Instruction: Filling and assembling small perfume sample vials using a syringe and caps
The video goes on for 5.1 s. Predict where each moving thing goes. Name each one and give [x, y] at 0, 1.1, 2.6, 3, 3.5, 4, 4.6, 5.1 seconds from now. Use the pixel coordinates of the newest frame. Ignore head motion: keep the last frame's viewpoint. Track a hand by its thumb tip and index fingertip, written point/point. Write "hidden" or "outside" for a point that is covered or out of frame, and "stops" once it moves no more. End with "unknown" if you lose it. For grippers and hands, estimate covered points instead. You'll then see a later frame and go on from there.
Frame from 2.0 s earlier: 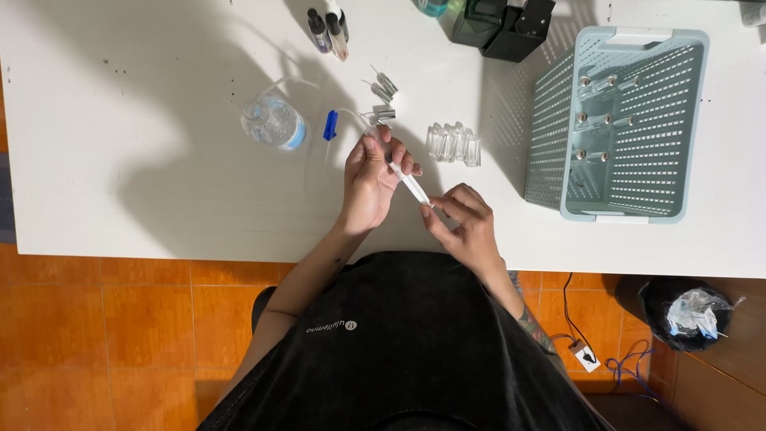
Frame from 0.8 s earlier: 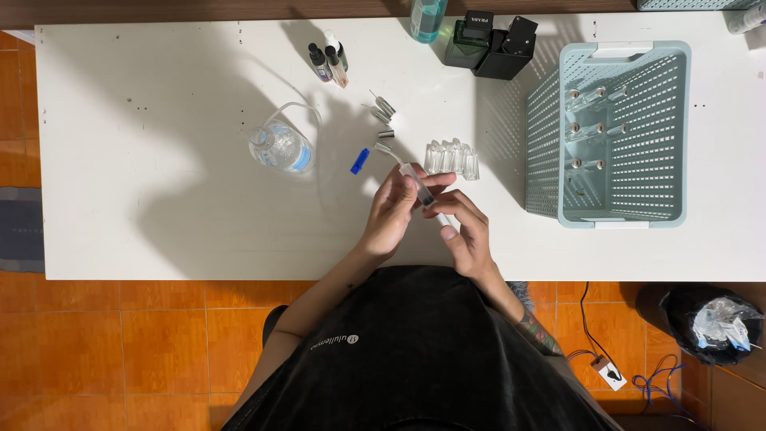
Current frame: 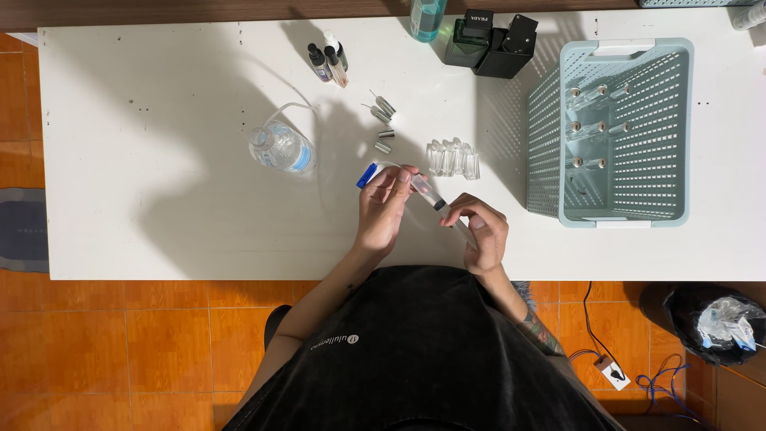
left hand: [405, 175]/[413, 176] [411, 183]/[414, 185] [414, 184]/[417, 180] [413, 184]/[416, 183] [412, 185]/[417, 183] [412, 186]/[416, 182] [422, 197]/[418, 200] [422, 201]/[424, 199]
right hand: [475, 220]/[448, 224] [477, 218]/[453, 229] [477, 212]/[456, 228] [478, 212]/[458, 230] [475, 210]/[457, 231] [475, 205]/[457, 229] [470, 196]/[456, 223] [471, 193]/[460, 222]

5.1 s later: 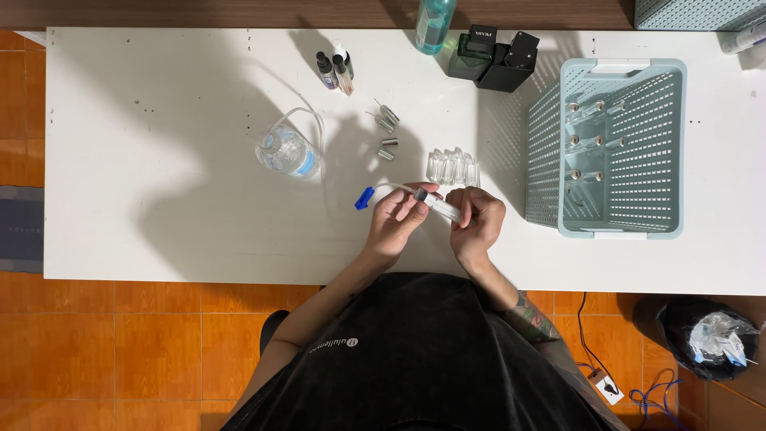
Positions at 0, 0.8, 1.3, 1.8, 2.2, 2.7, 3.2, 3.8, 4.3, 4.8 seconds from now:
clear plastic syringe with tubing and blue clamp: [440, 207] [412, 203] [410, 207] [407, 211] [399, 207] [397, 204] [404, 203] stops
left hand: [426, 204]/[428, 202] [389, 197]/[413, 196] [382, 198]/[410, 183] [373, 197]/[403, 194] [369, 196]/[398, 192] [368, 194]/[398, 191] [375, 190]/[405, 190] stops
right hand: [475, 197]/[463, 226] [441, 211]/[446, 194] [432, 226]/[433, 234] [430, 231]/[437, 246] [426, 229]/[435, 247] stops

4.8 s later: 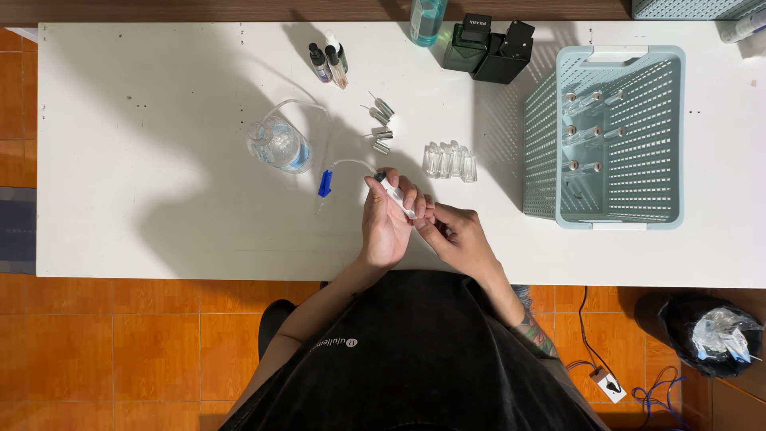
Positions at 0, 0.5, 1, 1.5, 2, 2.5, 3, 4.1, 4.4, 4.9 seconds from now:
clear plastic syringe with tubing and blue clamp: [396, 196] [393, 187] [395, 187] [443, 189] [409, 191] [411, 190] [407, 184] [404, 187] [402, 186] [395, 182]
left hand: [367, 181]/[398, 184] [359, 174]/[392, 173] [363, 171]/[392, 173] [397, 171]/[434, 158] [382, 179]/[412, 176] [385, 172]/[414, 172] [378, 164]/[407, 166] [370, 161]/[397, 164] [365, 155]/[391, 158] [358, 151]/[385, 155]
right hand: [418, 217]/[429, 234] [418, 212]/[430, 230] [419, 213]/[430, 229] [468, 209]/[471, 215] [427, 216]/[430, 221] [432, 215]/[438, 229] [433, 219]/[437, 225] [428, 223]/[432, 226] stops

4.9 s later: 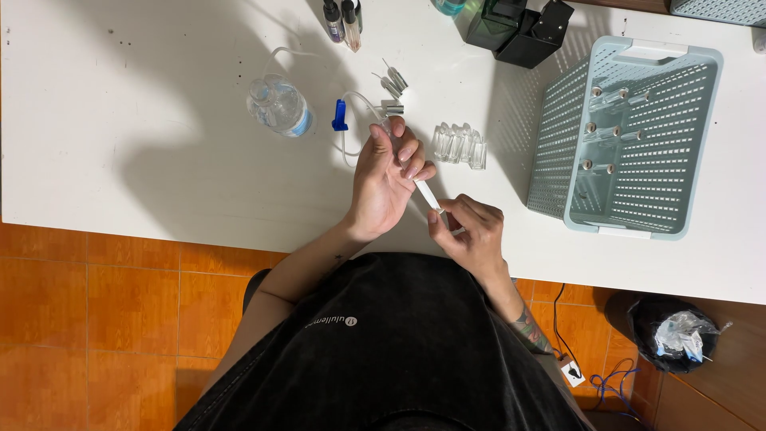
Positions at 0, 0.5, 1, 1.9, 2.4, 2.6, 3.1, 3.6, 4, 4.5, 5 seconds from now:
clear plastic syringe with tubing and blue clamp: [406, 164] [405, 165] [406, 165] [411, 173] [443, 185] [449, 185] [451, 193] stops
left hand: [372, 126]/[400, 133] [370, 124]/[397, 131] [365, 121]/[393, 128] [368, 127]/[398, 130] [406, 150]/[418, 144] [406, 154]/[416, 148] [421, 160]/[424, 148] [430, 168]/[432, 156] [431, 172]/[435, 159] [433, 177]/[436, 163] [433, 179]/[437, 163]
right hand: [432, 208]/[435, 209] [433, 210]/[436, 212] [433, 214]/[437, 215] [436, 218]/[439, 223] [487, 216]/[449, 184] [518, 223]/[447, 182] [512, 222]/[449, 194] [495, 215]/[454, 204] [492, 211]/[458, 209] [488, 207]/[458, 212] [486, 202]/[462, 214]

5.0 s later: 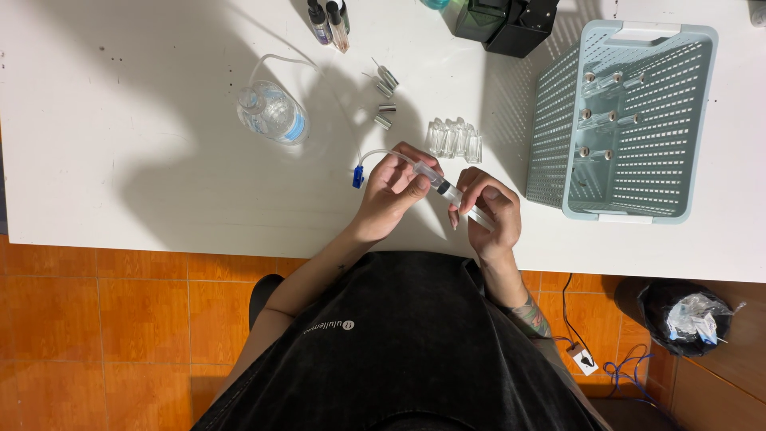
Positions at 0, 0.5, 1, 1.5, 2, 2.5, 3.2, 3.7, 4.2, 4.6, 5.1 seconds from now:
clear plastic syringe with tubing and blue clamp: [451, 193] [449, 193] [450, 192] [449, 193] [436, 185] [396, 158] [392, 163] [395, 168] stops
left hand: [427, 178]/[430, 162] [429, 181]/[432, 167] [431, 180]/[432, 166] [433, 186]/[442, 166] [418, 169]/[444, 173] [367, 152]/[397, 144] [355, 125]/[388, 134] [352, 128]/[389, 135] [346, 127]/[386, 137] [345, 126]/[385, 134] [340, 126]/[381, 134]
right hand: [482, 198]/[459, 212] [484, 196]/[464, 213] [481, 192]/[466, 211] [482, 191]/[465, 211] [465, 184]/[442, 195] [426, 184]/[424, 197] [423, 190]/[425, 213] [426, 196]/[431, 222] [427, 205]/[435, 227] [428, 208]/[435, 230] [425, 213]/[434, 233]

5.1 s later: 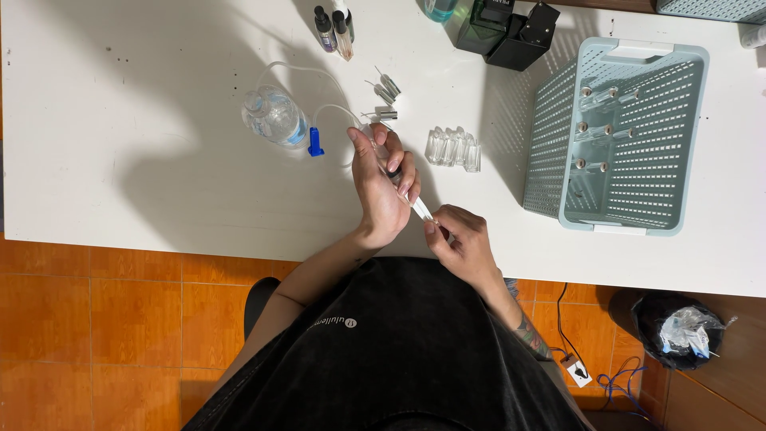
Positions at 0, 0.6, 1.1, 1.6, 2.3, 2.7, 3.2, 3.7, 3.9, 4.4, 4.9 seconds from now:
clear plastic syringe with tubing and blue clamp: [399, 178] [426, 185] [437, 191] [440, 190] [438, 190] [439, 190] [439, 191] [440, 190] [440, 190] [442, 191] [467, 158]
left hand: [344, 131]/[383, 141] [380, 151]/[416, 159] [398, 155]/[427, 164] [402, 157]/[430, 162] [401, 159]/[430, 165] [403, 161]/[430, 167] [407, 163]/[432, 171] [408, 164]/[434, 172] [408, 165]/[434, 173] [408, 164]/[434, 173] [424, 147]/[432, 132]
right hand: [424, 218]/[432, 238] [449, 224]/[434, 182] [473, 212]/[438, 195] [482, 202]/[443, 199] [467, 207]/[436, 197] [464, 205]/[436, 198] [463, 207]/[438, 201] [463, 205]/[442, 203] [464, 203]/[443, 202] [465, 202]/[445, 204] [517, 192]/[491, 143]

